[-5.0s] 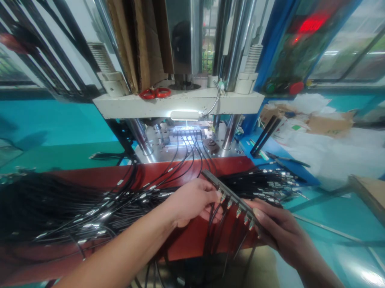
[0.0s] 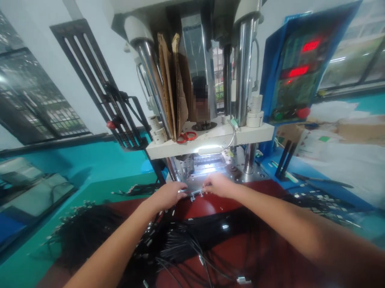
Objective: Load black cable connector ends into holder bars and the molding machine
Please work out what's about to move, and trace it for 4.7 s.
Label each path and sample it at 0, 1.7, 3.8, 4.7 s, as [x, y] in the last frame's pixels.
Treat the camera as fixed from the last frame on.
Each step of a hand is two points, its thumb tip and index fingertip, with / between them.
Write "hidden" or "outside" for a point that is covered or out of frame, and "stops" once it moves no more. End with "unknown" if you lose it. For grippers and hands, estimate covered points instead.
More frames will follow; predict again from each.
metal connector holder bar: hidden [282, 205] [210, 157] [209, 158]
small bunch of black cables with connectors: hidden [260, 232] [214, 186] [213, 185]
left hand: [185, 195]/[187, 193] [240, 187]/[243, 186] unknown
right hand: [204, 190]/[205, 191] [330, 232]/[322, 218] [221, 154]/[222, 155] [229, 169]/[225, 170]

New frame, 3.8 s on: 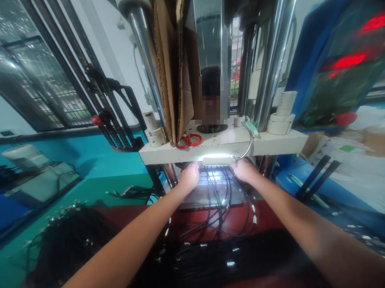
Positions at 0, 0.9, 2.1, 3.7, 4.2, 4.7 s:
right hand: [228, 162]/[230, 162] [238, 184]/[234, 185] [242, 183]/[238, 183] [240, 183]/[234, 177] [238, 182]/[231, 178] [232, 169]/[228, 165]

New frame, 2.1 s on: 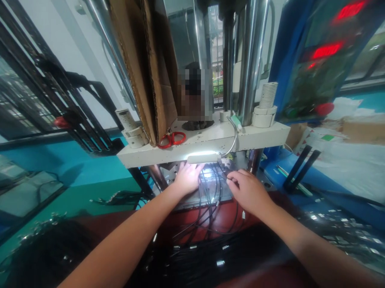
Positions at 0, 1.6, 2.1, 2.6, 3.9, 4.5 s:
small bunch of black cables with connectors: [212, 198] [212, 200] [213, 201] [212, 199] [210, 191] [208, 194]
right hand: [231, 181]/[228, 180] [230, 180]/[224, 175] [228, 179]/[221, 175] [221, 167]/[218, 163] [201, 168]/[204, 169] [192, 172]/[194, 166]

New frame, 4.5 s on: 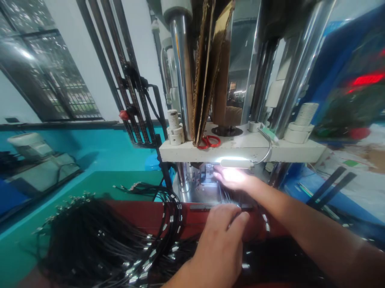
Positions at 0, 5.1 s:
small bunch of black cables with connectors: [227, 197] [239, 225]
right hand: [215, 174]/[214, 168] [247, 206]/[243, 211]

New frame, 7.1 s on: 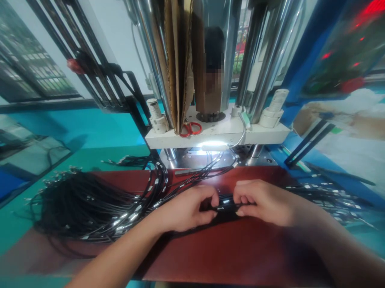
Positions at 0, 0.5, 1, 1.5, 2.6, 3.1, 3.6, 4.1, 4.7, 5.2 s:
large bundle of black cables: [225, 205] [226, 207] [225, 207] [225, 207] [222, 207] [222, 206] [221, 205] [226, 204] [240, 209] [215, 214]
left hand: [214, 216]/[216, 210] [217, 225]/[217, 210] [215, 217]/[214, 213] [218, 218]/[214, 214] [210, 210]/[204, 210] [210, 211]/[205, 212] [209, 204]/[210, 204] [214, 205]/[207, 211] [228, 238]/[231, 213] [253, 210]/[253, 204]
right hand: [240, 212]/[242, 208] [239, 199]/[242, 201] [241, 213]/[244, 211] [244, 210]/[244, 210] [237, 206]/[238, 204] [237, 206]/[235, 202] [234, 204]/[234, 202] [248, 198]/[241, 194] [305, 199]/[298, 203] outside/[237, 287]

